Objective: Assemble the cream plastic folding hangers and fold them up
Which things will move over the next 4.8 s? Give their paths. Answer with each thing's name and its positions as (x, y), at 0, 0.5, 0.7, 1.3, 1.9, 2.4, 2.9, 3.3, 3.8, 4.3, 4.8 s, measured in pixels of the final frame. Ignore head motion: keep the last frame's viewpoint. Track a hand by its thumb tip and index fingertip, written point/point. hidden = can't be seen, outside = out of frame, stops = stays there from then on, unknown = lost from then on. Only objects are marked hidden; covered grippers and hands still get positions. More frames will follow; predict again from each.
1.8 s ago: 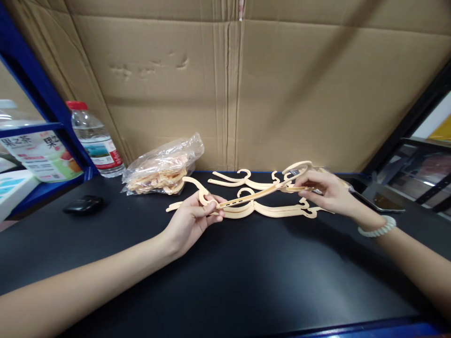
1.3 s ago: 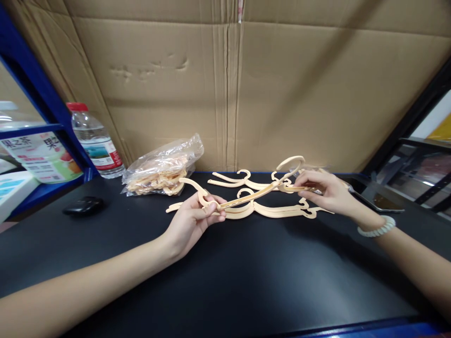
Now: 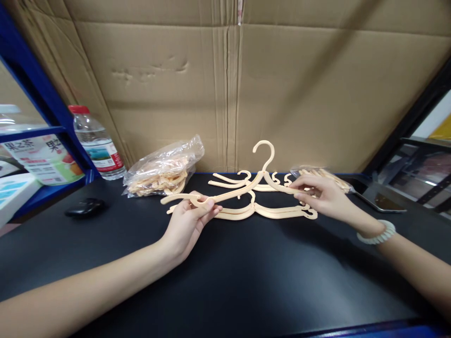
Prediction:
cream plastic folding hanger: (261, 177) (264, 175) (261, 191) (257, 214) (258, 210) stops
left hand: (215, 202)/(207, 204) (234, 246)/(257, 238) (228, 255)/(260, 250) (227, 254)/(250, 251) (234, 247)/(252, 244) (234, 248)/(251, 240) (234, 248)/(253, 237) (236, 248)/(253, 244) (236, 248)/(253, 246) stops
right hand: (294, 195)/(290, 192) (292, 199)/(292, 197) (291, 210)/(293, 208) (296, 222)/(295, 223) (296, 215)/(300, 218) (295, 210)/(298, 213) (296, 210)/(298, 211) (298, 210)/(299, 212) (297, 210)/(298, 212) (303, 192)/(306, 195) (297, 182)/(294, 185)

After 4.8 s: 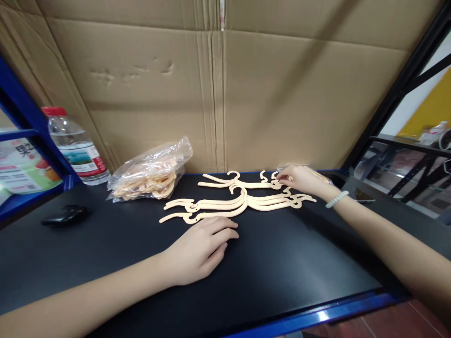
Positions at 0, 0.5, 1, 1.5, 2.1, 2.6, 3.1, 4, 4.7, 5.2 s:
cream plastic folding hanger: (235, 183) (235, 183) (235, 183) (235, 183) (235, 183) (235, 183) (235, 179) (276, 177) (276, 195) (272, 194)
cream hanger end piece: (274, 177) (274, 178) (273, 179) (281, 172) (224, 215) (208, 212) (209, 213) (191, 208) stops
left hand: (223, 243)/(240, 242) (222, 245)/(239, 243) (221, 245)/(238, 243) (221, 246)/(238, 244) (230, 218)/(231, 221) (226, 214)/(222, 221) (230, 218)/(222, 222) (213, 216)/(208, 218) stops
right hand: (280, 180)/(279, 183) (274, 181)/(271, 183) (276, 181)/(273, 185) (277, 164)/(275, 166) (235, 212)/(242, 202) (259, 184)/(256, 184) (261, 187)/(260, 187) (278, 193)/(282, 199) (285, 208)/(286, 212) (282, 205)/(284, 209)

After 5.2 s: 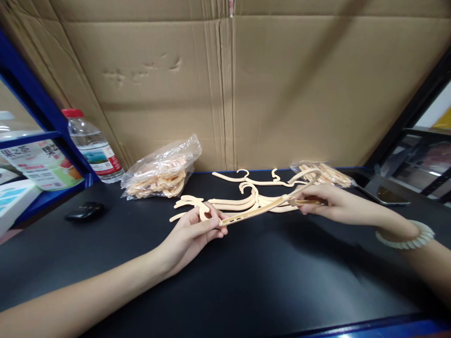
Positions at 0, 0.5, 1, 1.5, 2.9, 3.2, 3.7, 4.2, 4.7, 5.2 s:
cream plastic folding hanger: (290, 196) (289, 197) (284, 199) (279, 200) (266, 179) (264, 181) (261, 205) (259, 207) stops
cream hanger end piece: (202, 210) (201, 210) (200, 210) (198, 209) (183, 209) (181, 215) (189, 227) (193, 214) (195, 212) (181, 220)
left hand: (222, 220)/(218, 222) (221, 220)/(216, 222) (220, 219)/(214, 223) (219, 223)/(208, 223) (218, 214)/(211, 220) (236, 259)/(242, 264) (237, 271)/(249, 256) (235, 267)/(244, 251) (237, 264)/(244, 248) (233, 262)/(246, 250)
right hand: (301, 208)/(303, 212) (299, 209)/(297, 213) (297, 209)/(292, 212) (292, 207)/(284, 209) (289, 200)/(284, 201) (287, 203)/(282, 205) (291, 214)/(290, 217) (289, 209)/(288, 210) (292, 210)/(290, 214) (293, 219)/(291, 225)

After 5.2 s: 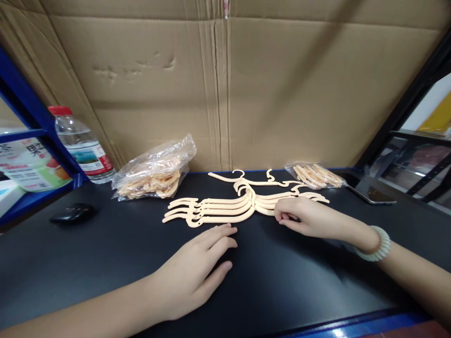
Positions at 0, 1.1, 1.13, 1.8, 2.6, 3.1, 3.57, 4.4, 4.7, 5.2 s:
cream plastic folding hanger: (241, 178) (241, 178) (241, 178) (241, 178) (241, 178) (240, 180) (245, 148) (270, 191) (268, 193) (271, 198)
cream hanger end piece: (270, 176) (270, 176) (270, 176) (269, 174) (203, 230) (196, 221) (188, 223) (173, 205) (173, 208) (173, 211)
left hand: (226, 262)/(238, 250) (224, 265)/(239, 253) (224, 265)/(239, 253) (223, 268)/(238, 255) (228, 233)/(226, 237) (220, 227)/(219, 239) (220, 230)/(214, 232) (198, 214)/(193, 217) (197, 220)/(191, 222) (198, 227)/(192, 228)
right hand: (285, 219)/(284, 225) (284, 189)/(286, 197) (284, 187)/(286, 195) (269, 178)/(266, 182) (227, 236)/(229, 236) (260, 185)/(255, 184) (263, 168)/(262, 168) (278, 200)/(280, 209) (280, 201)/(274, 203) (281, 204)/(275, 206)

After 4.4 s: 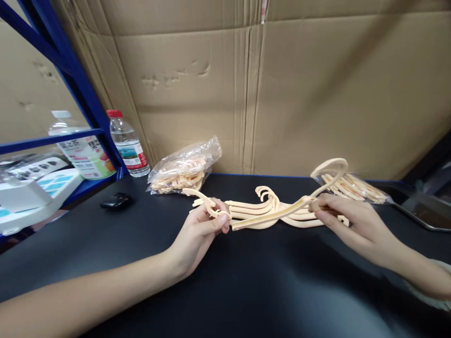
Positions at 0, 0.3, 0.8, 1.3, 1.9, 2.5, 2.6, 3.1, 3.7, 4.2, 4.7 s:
cream plastic folding hanger: (307, 200) (307, 203) (312, 209) (311, 209) (312, 210) (304, 209) (301, 208) (294, 210) (294, 205) (298, 207) (302, 210)
left hand: (232, 216)/(226, 218) (231, 222)/(225, 224) (234, 230)/(227, 230) (234, 231)/(226, 230) (230, 230)/(223, 228) (231, 229)/(219, 230) (229, 227)/(219, 227) (226, 209)/(219, 216) (228, 208)/(229, 210) (226, 206)/(230, 212) (228, 207)/(231, 214)
right hand: (317, 211)/(319, 221) (319, 213)/(312, 215) (320, 216)/(313, 218) (319, 216)/(312, 217) (320, 216)/(313, 218) (314, 218)/(312, 217) (312, 217)/(310, 216) (309, 218)/(303, 218) (311, 215)/(304, 217) (313, 215)/(307, 214) (315, 216)/(308, 218)

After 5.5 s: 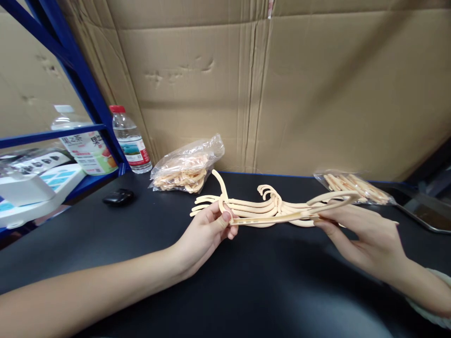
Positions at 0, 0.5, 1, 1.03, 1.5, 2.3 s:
cream plastic folding hanger: (309, 212) (303, 205) (296, 195) (294, 197) (282, 211) (284, 222)
cream hanger end piece: (223, 198) (207, 208) (215, 216) (216, 218) (210, 222) (212, 217)
left hand: (239, 211)/(232, 222) (240, 214)/(232, 215) (265, 292)/(272, 287) (265, 301)/(277, 297) (258, 296)/(271, 264) (257, 274)/(260, 229)
right hand: (319, 219)/(310, 218) (320, 218)/(312, 216) (312, 212)/(306, 212) (310, 213)/(305, 214) (301, 226)/(299, 230) (297, 232)/(295, 202)

